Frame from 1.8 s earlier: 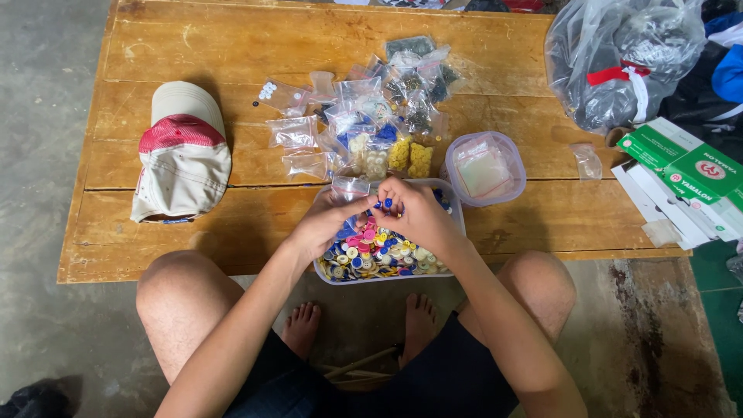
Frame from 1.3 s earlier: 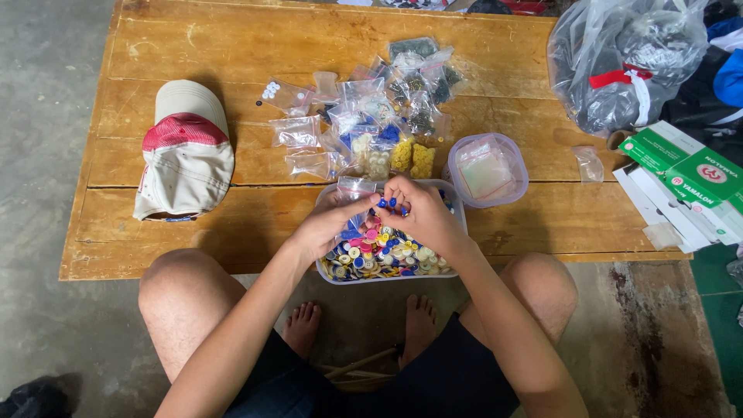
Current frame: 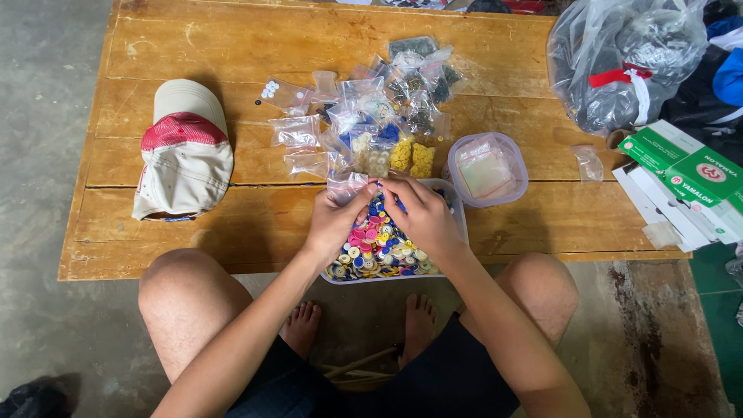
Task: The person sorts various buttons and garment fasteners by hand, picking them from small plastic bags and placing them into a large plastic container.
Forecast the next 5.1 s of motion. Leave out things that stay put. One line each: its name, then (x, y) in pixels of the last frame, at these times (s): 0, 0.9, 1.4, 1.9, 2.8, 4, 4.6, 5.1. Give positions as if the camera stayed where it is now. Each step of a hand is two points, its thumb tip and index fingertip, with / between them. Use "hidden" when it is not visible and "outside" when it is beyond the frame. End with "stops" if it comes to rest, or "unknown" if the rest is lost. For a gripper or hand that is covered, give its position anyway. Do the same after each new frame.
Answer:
left hand: (374, 188)/(377, 188) (374, 203)/(369, 202) (373, 203)/(369, 202) (381, 188)/(377, 191) (376, 185)/(375, 199) (371, 190)/(364, 214) (373, 185)/(378, 197) (373, 190)/(367, 181)
right hand: (385, 188)/(377, 181) (383, 191)/(386, 204) (381, 193)/(384, 203) (386, 192)/(387, 196) (382, 192)/(382, 188) (378, 196)/(384, 196) (381, 194)/(384, 189) (382, 189)/(379, 181)

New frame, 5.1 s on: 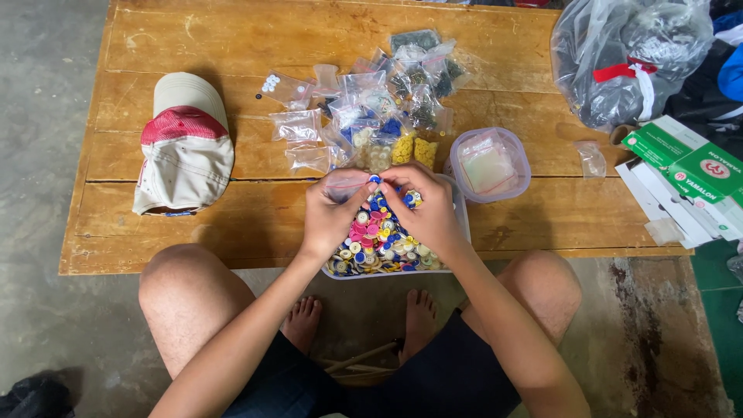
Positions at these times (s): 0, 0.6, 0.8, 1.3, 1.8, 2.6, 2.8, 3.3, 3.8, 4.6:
small clear zip bag: (346, 185) (346, 185) (348, 185) (352, 186) (355, 196) (363, 195) stops
blue button: hidden hidden hidden hidden hidden (390, 194) (386, 194) (386, 178) (381, 188) hidden
left hand: (374, 185)/(368, 176) (373, 181)/(373, 175) (376, 182)/(374, 174) (378, 185)/(373, 200) (368, 201)/(368, 196) (379, 205)/(378, 200) (380, 206)/(381, 197) (376, 187)/(384, 189) (391, 204)/(384, 173) (360, 165)/(378, 191)
right hand: (383, 184)/(380, 176) (385, 187)/(379, 174) (384, 186)/(379, 172) (388, 190)/(381, 180) (411, 202)/(403, 188) (394, 201)/(390, 195) (390, 206)/(387, 199) (392, 184)/(384, 176) (388, 183)/(379, 184) (419, 238)/(419, 223)

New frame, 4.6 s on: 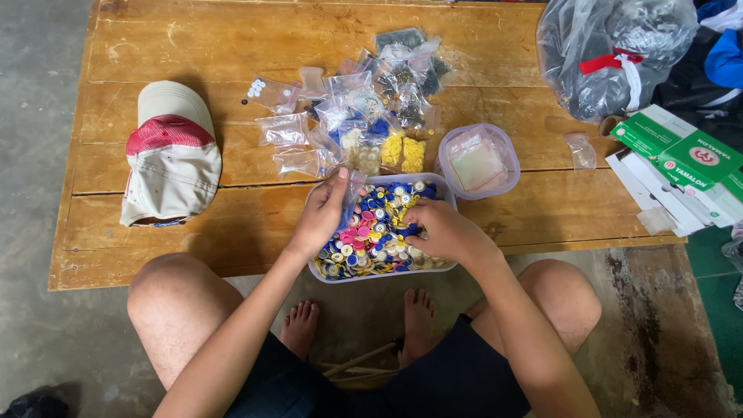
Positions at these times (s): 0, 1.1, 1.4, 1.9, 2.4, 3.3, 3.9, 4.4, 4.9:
small clear zip bag: (352, 193) (366, 195) (365, 198) (340, 183) (347, 184) (347, 183) (360, 198) stops
few blue buttons: hidden (393, 223) (386, 214) (369, 200) (374, 202) (373, 203) (387, 185) (374, 192) (372, 189)
left hand: (345, 168)/(365, 193) (371, 207)/(370, 200) (375, 218)/(371, 203) (359, 189)/(352, 189) (370, 196)/(362, 200) (370, 196)/(364, 186) (372, 219)/(365, 195) (375, 211)/(364, 199) (375, 208)/(363, 198)
right hand: (408, 238)/(408, 223) (392, 233)/(391, 220) (382, 219)/(384, 204) (370, 209)/(369, 181) (377, 209)/(372, 184) (376, 206)/(369, 184) (392, 188)/(387, 163) (379, 198)/(373, 173) (374, 192)/(368, 170)

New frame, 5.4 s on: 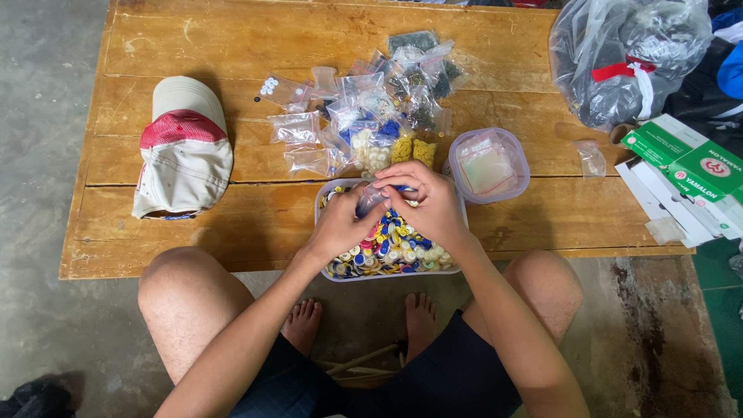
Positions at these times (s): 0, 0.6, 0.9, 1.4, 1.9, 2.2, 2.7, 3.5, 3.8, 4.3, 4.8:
small clear zip bag: (370, 201) (354, 183) (363, 182) (360, 185) (351, 190) (351, 187) (358, 199) (351, 195) stops
left hand: (388, 207)/(375, 209) (372, 179)/(361, 172) (379, 195)/(354, 171) (378, 194)/(362, 174) (348, 169)/(367, 175) (364, 173)/(361, 184) (364, 202)/(366, 209) (373, 202)/(372, 193) (375, 200)/(373, 188) (375, 199)/(369, 186) (369, 194)/(367, 175)
right hand: (387, 192)/(385, 174) (393, 197)/(386, 189) (401, 215)/(395, 203) (409, 199)/(408, 195) (393, 204)/(388, 192) (391, 204)/(385, 192) (377, 208)/(374, 194) (380, 201)/(373, 188) (381, 198)/(374, 184) (384, 199)/(373, 179) (386, 192)/(379, 175)

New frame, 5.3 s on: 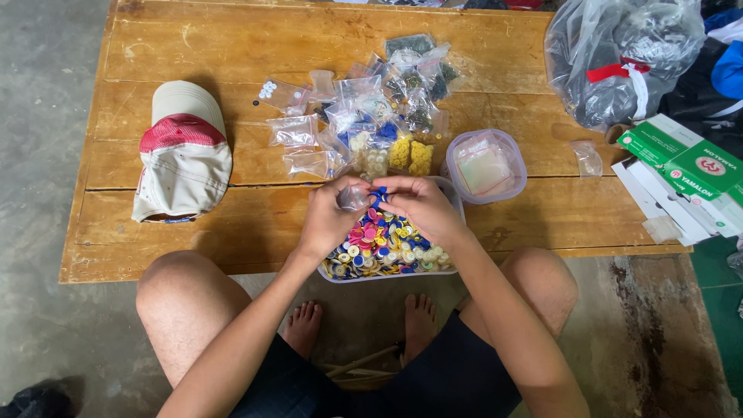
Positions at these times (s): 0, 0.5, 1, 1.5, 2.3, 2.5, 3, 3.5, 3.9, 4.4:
blue button: (381, 193) (379, 192) (375, 190) (375, 189) (377, 186) (378, 183) (389, 175) (374, 196) hidden hidden
left hand: (374, 201)/(375, 186) (371, 211)/(378, 191) (369, 204)/(373, 186) (369, 200)/(373, 184) (382, 200)/(377, 185) (378, 194)/(373, 181) (376, 195)/(372, 181) (389, 208)/(381, 193) (391, 210)/(377, 191) (373, 213)/(365, 191)
right hand: (387, 201)/(371, 181) (380, 200)/(375, 179) (379, 195)/(374, 182) (380, 195)/(374, 184) (379, 192)/(378, 180) (381, 189)/(381, 178) (387, 181)/(388, 170) (382, 195)/(368, 184) (393, 197)/(364, 186) (369, 212)/(374, 209)

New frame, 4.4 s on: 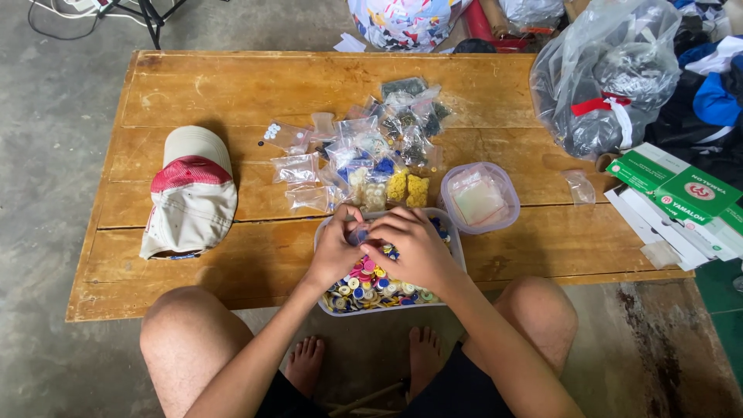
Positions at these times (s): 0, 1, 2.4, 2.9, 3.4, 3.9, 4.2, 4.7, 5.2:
small clear zip bag: (358, 233) (369, 238) (350, 220) (347, 224) (350, 226) (354, 228) (348, 225) (346, 225) (352, 228)
left hand: (370, 245)/(362, 224) (377, 249)/(368, 229) (358, 216)/(363, 220) (363, 224)/(362, 215) (369, 235)/(366, 218) (372, 231)/(368, 228) stops
right hand: (365, 245)/(369, 242) (377, 233)/(373, 227) (379, 232)/(372, 224) (378, 225)/(367, 222) (377, 234)/(365, 223) (376, 231)/(370, 217) (373, 231)/(364, 219) (377, 226)/(367, 216) (369, 232)/(371, 218)

